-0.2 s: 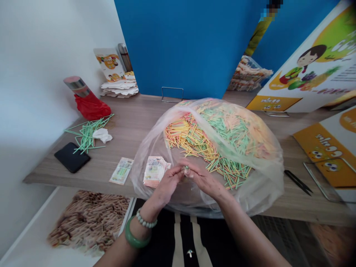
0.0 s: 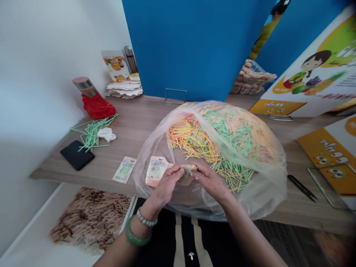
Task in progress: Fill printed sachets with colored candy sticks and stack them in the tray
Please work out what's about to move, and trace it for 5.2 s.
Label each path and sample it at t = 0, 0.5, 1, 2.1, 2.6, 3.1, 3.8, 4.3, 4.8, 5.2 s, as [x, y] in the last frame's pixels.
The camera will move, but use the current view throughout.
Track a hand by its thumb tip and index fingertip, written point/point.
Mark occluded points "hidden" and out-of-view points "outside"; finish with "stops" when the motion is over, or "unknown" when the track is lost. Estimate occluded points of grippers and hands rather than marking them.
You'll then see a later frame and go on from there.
printed sachet: [187, 175] [156, 185] [126, 160] [117, 165] stops
bunch of orange and yellow candy sticks: hidden hidden hidden hidden [190, 137] [193, 149] [197, 168] [192, 174] [188, 179] [188, 179]
left hand: [185, 170]/[190, 168] [154, 174]/[157, 180] [122, 156]/[125, 158] [156, 171]/[160, 171] [166, 174]/[171, 172] [197, 166]/[199, 161] [196, 167]/[193, 163] [196, 183]/[197, 169] [152, 161]/[147, 161] [154, 163]/[146, 163]
right hand: [191, 172]/[187, 166] [167, 181]/[167, 186] [158, 184]/[152, 182] [173, 139]/[175, 137] [191, 138]/[189, 140] unknown

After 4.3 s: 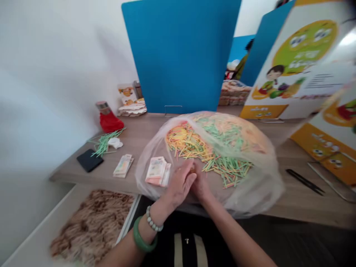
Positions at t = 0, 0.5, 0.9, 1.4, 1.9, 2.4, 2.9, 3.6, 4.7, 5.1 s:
printed sachet: hidden hidden hidden [152, 172] [150, 165] [155, 166] [177, 180] [179, 180] [184, 188] [182, 190]
bunch of orange and yellow candy sticks: [188, 169] [184, 175] [184, 176] [185, 177] [178, 175] [177, 170] [187, 175] [196, 172] [190, 168] [190, 171]
left hand: [190, 174]/[191, 163] [153, 161]/[148, 164] [155, 164]/[147, 166] [149, 165]/[147, 168] [144, 160]/[145, 164] [150, 160]/[153, 165] [178, 174]/[181, 177] [181, 175]/[174, 182] [188, 182]/[181, 188] [186, 182]/[181, 186]
right hand: [186, 173]/[185, 164] [185, 175]/[183, 178] [186, 176]/[183, 178] [186, 177]/[182, 179] [178, 176]/[173, 173] [171, 171]/[170, 165] [184, 176]/[185, 182] [192, 168]/[192, 171] [194, 159]/[192, 164] [193, 163]/[192, 169]

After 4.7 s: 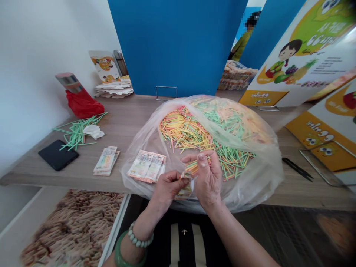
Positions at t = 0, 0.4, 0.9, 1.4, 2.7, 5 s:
printed sachet: [185, 185] [183, 189] [184, 187] [184, 189] [147, 179] [105, 164]
bunch of orange and yellow candy sticks: [196, 165] [195, 168] [192, 172] [192, 174] hidden hidden
left hand: [191, 180]/[181, 186] [190, 181]/[182, 184] [190, 182]/[189, 188] [188, 178]/[192, 185] [143, 169]/[144, 173] [192, 181]/[190, 180]
right hand: [202, 154]/[198, 160] [199, 158]/[196, 165] [191, 161]/[190, 169] [190, 162]/[189, 170] [155, 182]/[154, 188] [221, 144]/[224, 146]

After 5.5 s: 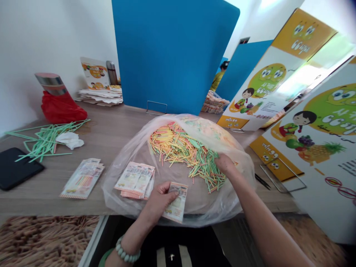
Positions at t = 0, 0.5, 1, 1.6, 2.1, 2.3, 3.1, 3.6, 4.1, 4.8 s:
printed sachet: [176, 202] [176, 200] [192, 188] [194, 190] [174, 180] [178, 182] [183, 190] [184, 192] [184, 190] [182, 192]
bunch of green and yellow candy sticks: hidden hidden [188, 175] [187, 177] [194, 180] [195, 180] [200, 165] [188, 173] [194, 171] [191, 172]
left hand: [183, 194]/[180, 193] [180, 188]/[176, 195] [190, 183]/[193, 188] [192, 185]/[196, 190] [176, 177]/[175, 172] [176, 178]/[177, 178] [186, 182]/[179, 190] [189, 185]/[186, 188] [184, 184]/[183, 182] [183, 186]/[183, 185]
right hand: [216, 159]/[214, 160] [212, 167]/[210, 165] [183, 179]/[181, 172] [182, 183]/[180, 172] [189, 181]/[185, 170] [189, 181]/[186, 182] [200, 158]/[199, 161] [184, 171]/[183, 176] [192, 167]/[192, 171] [188, 169]/[189, 173]

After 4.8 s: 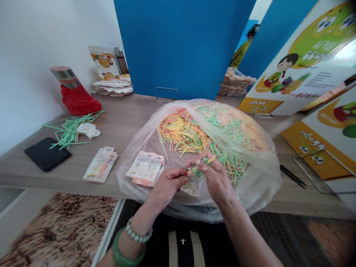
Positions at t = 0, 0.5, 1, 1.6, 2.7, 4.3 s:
printed sachet: [191, 185] [191, 183] [199, 183] [199, 169] [103, 156] [95, 165]
left hand: [192, 178]/[192, 177] [192, 178]/[194, 177] [207, 174]/[204, 167] [197, 160]/[197, 155] [101, 154]/[102, 146] [194, 193]/[196, 197]
right hand: [198, 161]/[198, 165] [194, 162]/[195, 166] [198, 159]/[195, 160] [205, 162]/[201, 155] [169, 176]/[161, 176] [209, 163]/[219, 162]

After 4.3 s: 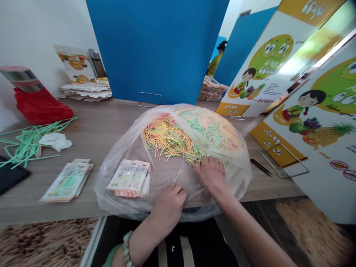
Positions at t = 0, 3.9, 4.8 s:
left hand: [182, 197]/[184, 200] [192, 176]/[191, 159] [117, 168]/[113, 174]

